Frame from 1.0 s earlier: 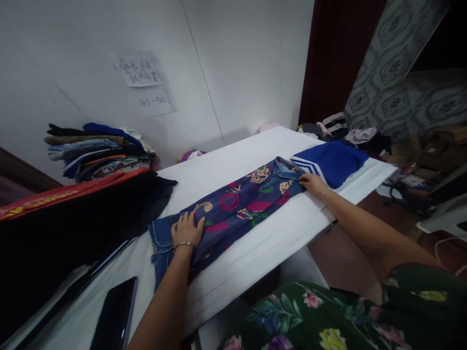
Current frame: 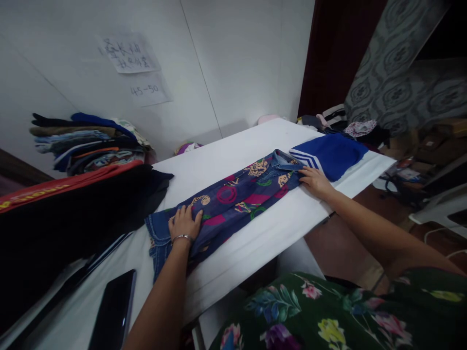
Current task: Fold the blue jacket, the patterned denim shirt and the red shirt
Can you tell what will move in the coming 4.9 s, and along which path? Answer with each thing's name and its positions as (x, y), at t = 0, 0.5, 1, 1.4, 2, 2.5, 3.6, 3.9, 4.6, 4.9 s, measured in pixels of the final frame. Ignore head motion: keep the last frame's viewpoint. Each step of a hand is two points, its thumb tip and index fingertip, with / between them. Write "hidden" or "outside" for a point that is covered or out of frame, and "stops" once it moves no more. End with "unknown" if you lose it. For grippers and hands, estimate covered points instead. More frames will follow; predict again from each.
patterned denim shirt: (229, 203) (229, 204) (229, 203) (229, 204) (229, 205) (231, 206) (231, 208) (231, 208) (247, 199) (247, 199)
right hand: (302, 182)/(298, 182) (305, 180)/(299, 181) (298, 181)/(292, 182) (298, 180)/(290, 180) (293, 180)/(286, 178) (281, 185)/(276, 181) (269, 159)/(266, 160) (270, 160)/(268, 161) (249, 181)/(246, 179) (250, 182)/(246, 178)

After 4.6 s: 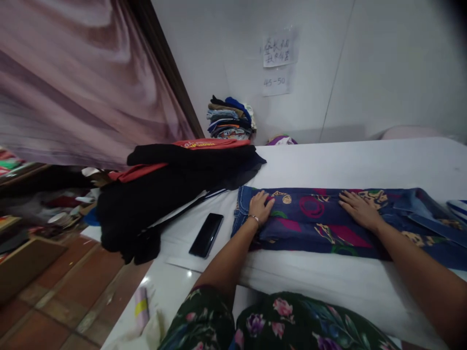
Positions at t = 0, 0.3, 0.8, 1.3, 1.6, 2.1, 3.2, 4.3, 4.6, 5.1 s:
patterned denim shirt: (328, 220) (328, 220) (328, 219) (330, 218) (330, 218) (331, 219) (327, 219) (311, 216) stops
left hand: (271, 199)/(267, 193) (247, 189)/(240, 184) (246, 191)/(242, 190) (241, 202)/(238, 203) (248, 223)/(242, 223) (248, 222)/(241, 222) (258, 231)/(266, 232) (284, 205)/(273, 194) stops
right hand: (340, 203)/(335, 197) (340, 203)/(336, 196) (340, 202)/(336, 196) (341, 201)/(337, 195) (341, 201)/(336, 195) (341, 200)/(337, 195) (341, 200)/(337, 196) (322, 209)/(321, 200) (349, 197)/(350, 192) (356, 198)/(356, 193)

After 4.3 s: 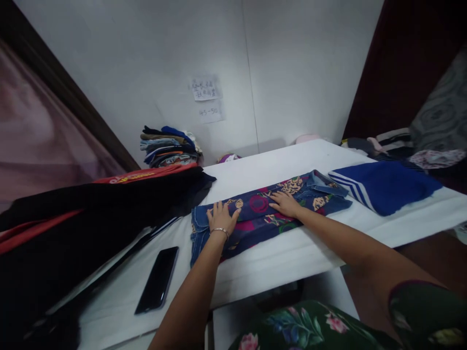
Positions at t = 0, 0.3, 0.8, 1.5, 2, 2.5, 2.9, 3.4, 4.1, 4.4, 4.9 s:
patterned denim shirt: (263, 214) (261, 213) (261, 214) (261, 214) (260, 214) (261, 213) (261, 213) (263, 213) (274, 212) stops
left hand: (239, 212)/(228, 207) (240, 215)/(228, 207) (240, 215)/(228, 207) (239, 215)/(227, 207) (239, 215)/(227, 207) (240, 214)/(227, 207) (240, 214)/(228, 207) (241, 214)/(229, 206) (197, 221)/(194, 223) (194, 222)/(195, 224) (209, 230)/(212, 225)
right hand: (269, 205)/(267, 198) (283, 189)/(284, 185) (288, 188)/(288, 185) (276, 202)/(275, 194) (293, 185)/(298, 180) (278, 209)/(278, 196) (306, 203)/(305, 192) (316, 203)/(316, 195) (261, 218)/(258, 208) stops

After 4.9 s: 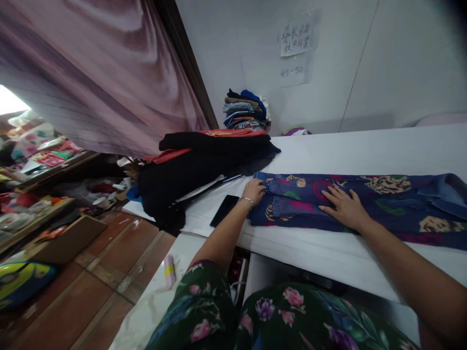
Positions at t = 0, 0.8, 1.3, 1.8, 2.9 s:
left hand: (264, 192)/(267, 190) (263, 197)/(264, 198) (255, 170)/(253, 176) (260, 176)/(256, 174) (286, 190)/(282, 181)

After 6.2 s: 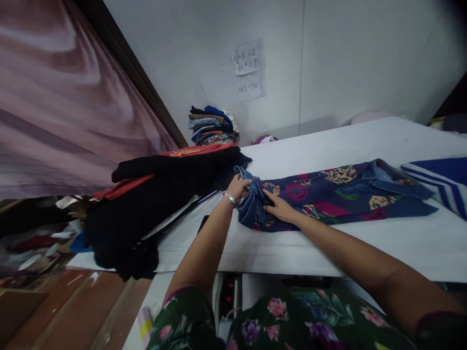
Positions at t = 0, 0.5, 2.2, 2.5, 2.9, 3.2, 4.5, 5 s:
patterned denim shirt: (315, 197) (333, 194) (360, 186) (356, 187) (358, 182) (358, 184) (350, 188) (303, 198)
left hand: (254, 179)/(247, 173) (306, 165)/(290, 156) (372, 188)/(356, 170) (372, 193)/(355, 176) (377, 189)/(361, 171) (379, 190)/(363, 175) (329, 176)/(325, 181) (278, 189)/(274, 187)
right hand: (264, 207)/(261, 189) (293, 179)/(283, 177) unknown

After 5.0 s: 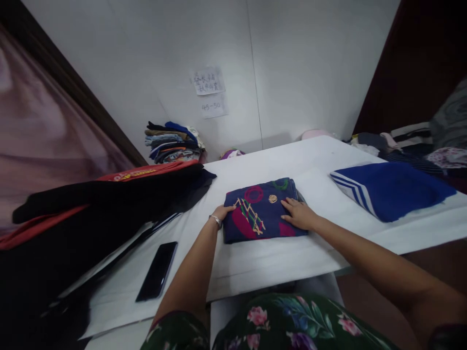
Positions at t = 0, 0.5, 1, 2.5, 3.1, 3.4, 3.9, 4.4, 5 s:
left hand: (238, 205)/(236, 204) (252, 213)/(243, 202) (252, 213)/(244, 202) (245, 243)/(245, 221) (245, 216)/(241, 204) (252, 210)/(243, 201) (251, 210)/(243, 202) (251, 211)/(243, 201) (235, 204)/(241, 209)
right hand: (281, 216)/(281, 201) (274, 183)/(277, 180) (275, 183)/(282, 184) (308, 227)/(289, 219) (278, 231)/(270, 214) (257, 215)/(258, 201) (274, 190)/(277, 183) (281, 188)/(283, 182) (315, 216)/(317, 205)

